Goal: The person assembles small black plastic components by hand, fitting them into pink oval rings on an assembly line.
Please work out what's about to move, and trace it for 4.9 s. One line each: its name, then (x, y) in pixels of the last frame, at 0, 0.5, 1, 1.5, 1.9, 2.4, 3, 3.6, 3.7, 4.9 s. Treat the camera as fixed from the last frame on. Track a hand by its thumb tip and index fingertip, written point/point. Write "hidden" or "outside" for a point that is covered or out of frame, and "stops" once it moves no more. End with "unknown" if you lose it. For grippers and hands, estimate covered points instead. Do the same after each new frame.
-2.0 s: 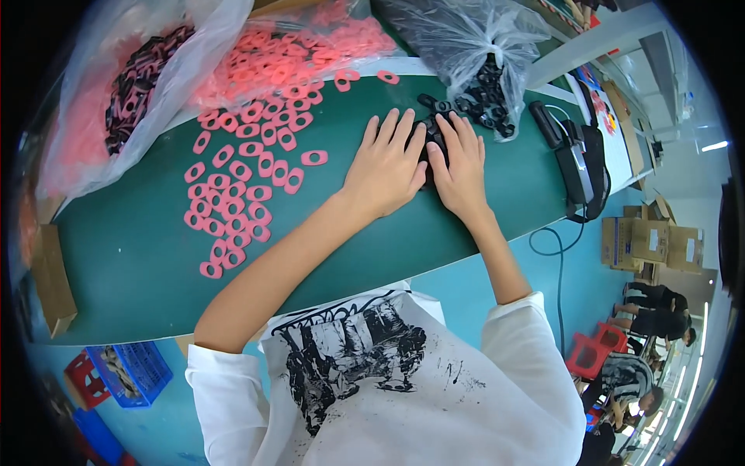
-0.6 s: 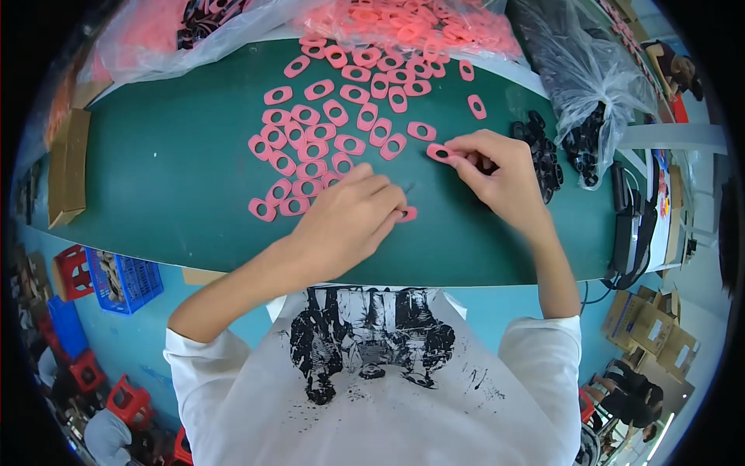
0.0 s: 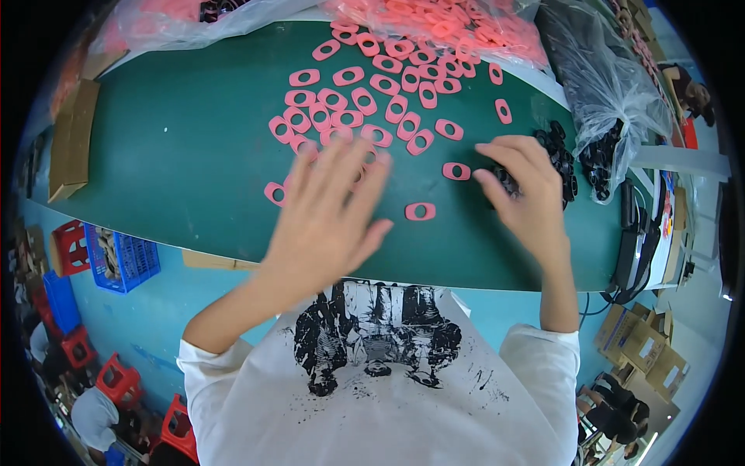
black plastic component: hidden hidden (463, 213) (451, 226) (412, 190) (449, 164) (452, 167) stops
black plastic component: hidden (499, 196) (478, 204) (467, 220) (461, 215) (458, 216) (445, 222) (424, 194) hidden hidden
left hand: (376, 228)/(385, 175) (404, 226)/(416, 199) (402, 204)/(405, 193) (428, 234)/(450, 215) (423, 194)/(443, 179) (437, 175)/(450, 156) (442, 175)/(455, 160) (392, 226)/(402, 208) (391, 234)/(404, 219) (402, 229)/(421, 199)
right hand: (481, 177)/(480, 158) (509, 220)/(514, 207) (469, 230)/(474, 215) (464, 239)/(472, 208) (459, 233)/(462, 205) (453, 241)/(465, 210) (447, 233)/(451, 209) (431, 213)/(436, 180) (469, 208)/(478, 185) (459, 225)/(459, 198)

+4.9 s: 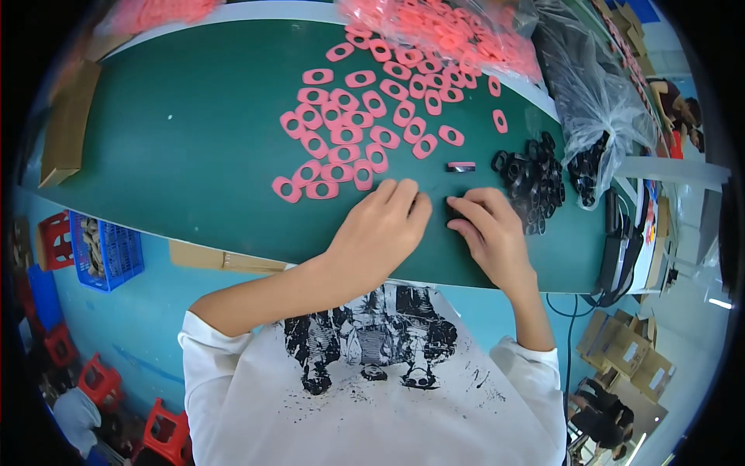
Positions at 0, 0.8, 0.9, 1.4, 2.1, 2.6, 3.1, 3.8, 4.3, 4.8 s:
black plastic component: hidden (422, 148) (425, 146) (428, 158) (432, 180) (426, 187) (426, 190) stops
black plastic component: hidden hidden hidden hidden (500, 204) (454, 124) (446, 141) (452, 138) stops
black plastic component: hidden hidden hidden hidden (491, 222) (491, 222) (491, 222) (492, 223) (378, 216) (345, 158)
left hand: (403, 225)/(422, 197) (403, 231)/(412, 210) (407, 231)/(409, 212) (402, 164)/(420, 152) (395, 188)/(403, 178) (398, 200)/(403, 191) (413, 212)/(415, 199) (456, 250)/(479, 232) (380, 236)/(398, 219) (345, 164)/(351, 140)
right hand: (456, 223)/(456, 197) (442, 149)/(430, 135) (444, 148)/(430, 134) (517, 225)/(529, 213) (501, 219)/(512, 209) (459, 148)/(463, 139) (450, 155)/(453, 148) (504, 242)/(517, 224) (492, 245)/(500, 227) (474, 250)/(482, 222)

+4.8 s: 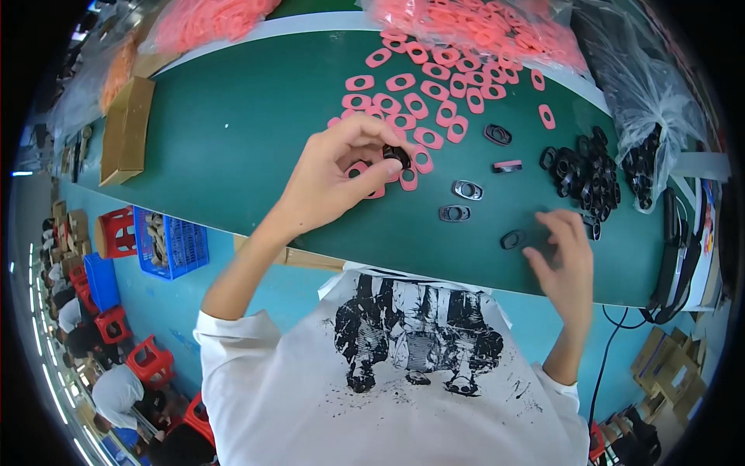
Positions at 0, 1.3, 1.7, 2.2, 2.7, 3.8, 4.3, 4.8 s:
black plastic component: (397, 156) (434, 171) (430, 170) (425, 165) hidden (431, 171) (435, 176) (434, 185)
black plastic component: (512, 240) (507, 139) (472, 138) (497, 137) hidden (485, 144) (481, 137) (474, 150)
pink oval ring: (458, 128) (458, 128) (458, 128) (458, 128) (458, 128) (458, 128) (462, 136) (458, 146)
left hand: (395, 162)/(401, 139) (413, 163)/(426, 156) (406, 160)/(424, 153) (394, 163)/(414, 151) (396, 165)/(407, 152) (414, 177)/(420, 159) (413, 178)/(420, 163) (401, 186)/(414, 174)
right hand: (531, 255)/(538, 224) (514, 144)/(508, 131) (481, 127)/(473, 117) (498, 136)/(496, 129) (483, 175)/(480, 159) (478, 130)/(480, 123) (499, 154)/(483, 136) (501, 162)/(481, 140)

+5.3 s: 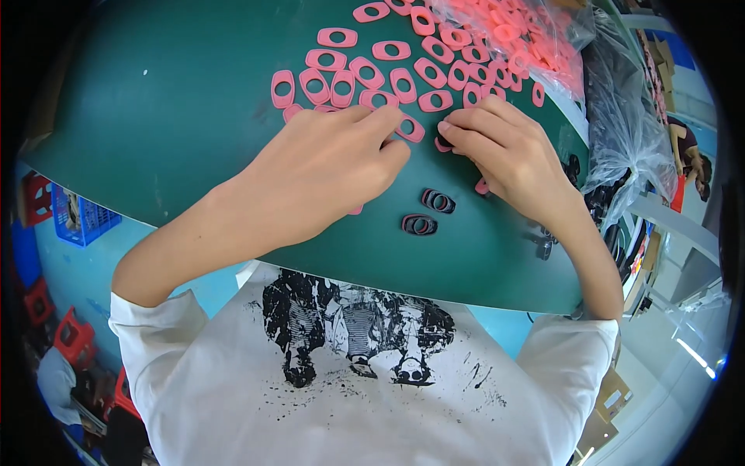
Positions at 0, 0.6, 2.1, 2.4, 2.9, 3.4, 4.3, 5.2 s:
black plastic component: (497, 141) (497, 141) (497, 141) (495, 125) (487, 114) hidden hidden hidden
black plastic component: (446, 139) (468, 139) (462, 140) (480, 105) (477, 98) hidden hidden hidden
stack of pink and black assembled pieces: hidden hidden (461, 142) (479, 107) (476, 101) (448, 147) (244, 113) (174, 50)
pink oval ring: (442, 143) (458, 139) hidden hidden hidden hidden hidden hidden
left hand: (355, 179)/(370, 159) (386, 240)/(412, 216) (405, 193)/(432, 176) (394, 194)/(416, 182) (422, 206)/(440, 196) (439, 144)/(451, 117) (255, 110)/(259, 72) (301, 62)/(324, 23)
right hand: (468, 159)/(448, 132) (477, 162)/(473, 142) (468, 155)/(475, 144) (481, 116)/(491, 104) (471, 115)/(487, 109) (449, 158)/(470, 160) (309, 172)/(317, 118) (494, 217)/(514, 206)

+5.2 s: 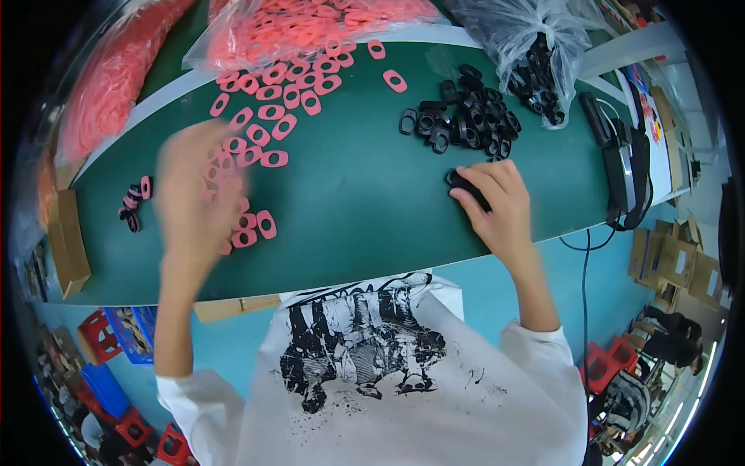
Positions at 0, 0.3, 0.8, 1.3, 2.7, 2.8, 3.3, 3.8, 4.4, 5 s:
black plastic component: (459, 181) (400, 205) (317, 229) (297, 232) (267, 243) (271, 242) (265, 243) (270, 240) (295, 238) (293, 242)
black plastic component: (407, 121) (326, 170) (216, 257) (224, 280) (234, 283) (241, 277) (223, 258) (232, 255) (241, 272) (234, 274)
pink oval ring: (265, 224) (265, 224) (265, 224) (265, 224) (278, 231) (278, 232) (280, 240) hidden hidden hidden
pink oval ring: (194, 264) (194, 264) (194, 264) (194, 264) (194, 264) (194, 264) (204, 254) (212, 228) stops
left hand: (186, 178)/(178, 147) (392, 128)/(401, 106) (215, 251)/(225, 236) (235, 282)/(218, 268) (251, 296)/(230, 272) (251, 291)/(235, 271) (230, 269)/(219, 248) (239, 269)/(231, 249) (246, 283)/(232, 267) (414, 140)/(407, 120)
right hand: (456, 193)/(463, 169) (406, 219)/(401, 192) (347, 244)/(322, 213) (346, 236)/(313, 220) (314, 232)/(282, 229) (315, 234)/(284, 226) (312, 232)/(284, 221) (316, 235)/(289, 224) (321, 249)/(305, 229) (417, 191)/(431, 175)

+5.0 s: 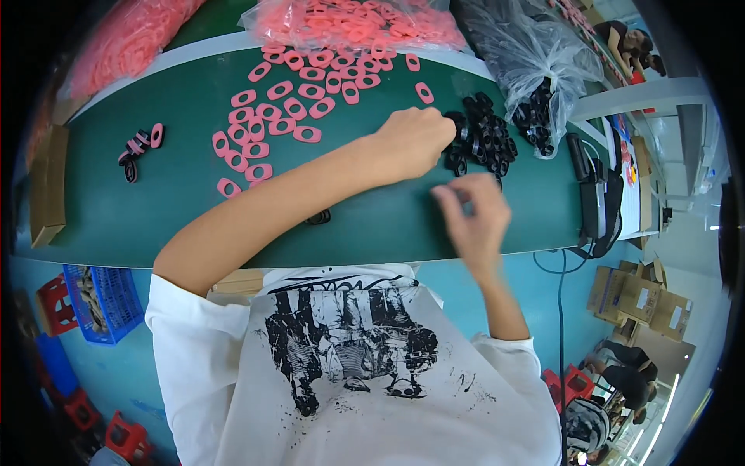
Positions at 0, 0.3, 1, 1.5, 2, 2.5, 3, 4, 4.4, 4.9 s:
black plastic component: (454, 123) (385, 134) (222, 206) (229, 186) (225, 196) (221, 204) (257, 188) (269, 194) (274, 196) (276, 194)
black plastic component: hidden (447, 155) (322, 181) (252, 203) (250, 202) (259, 207) (264, 212) (264, 212) (264, 212) (275, 218)
black plastic component: hidden hidden hidden (441, 155) (441, 155) (441, 155) (441, 155) (295, 173) (388, 179) (471, 191)
pink oval ring: (265, 205) (265, 205) (265, 205) (265, 205) (267, 204) hidden hidden hidden hidden (280, 224)
left hand: (434, 151)/(431, 132) (376, 148)/(367, 150) (216, 212)/(211, 196) (225, 199)/(221, 178) (229, 212)/(227, 188) (225, 230)/(220, 200) (258, 208)/(248, 181) (258, 212)/(252, 175) (270, 206)/(270, 182) (257, 212)/(271, 189)
right hand: (432, 195)/(448, 183) (454, 180)/(464, 177) (365, 175)/(357, 161) (310, 209)/(297, 195) (301, 211)/(287, 202) (304, 216)/(294, 209) (361, 185)/(356, 165) (290, 185)/(279, 162) (411, 158)/(413, 141) (475, 204)/(481, 199)

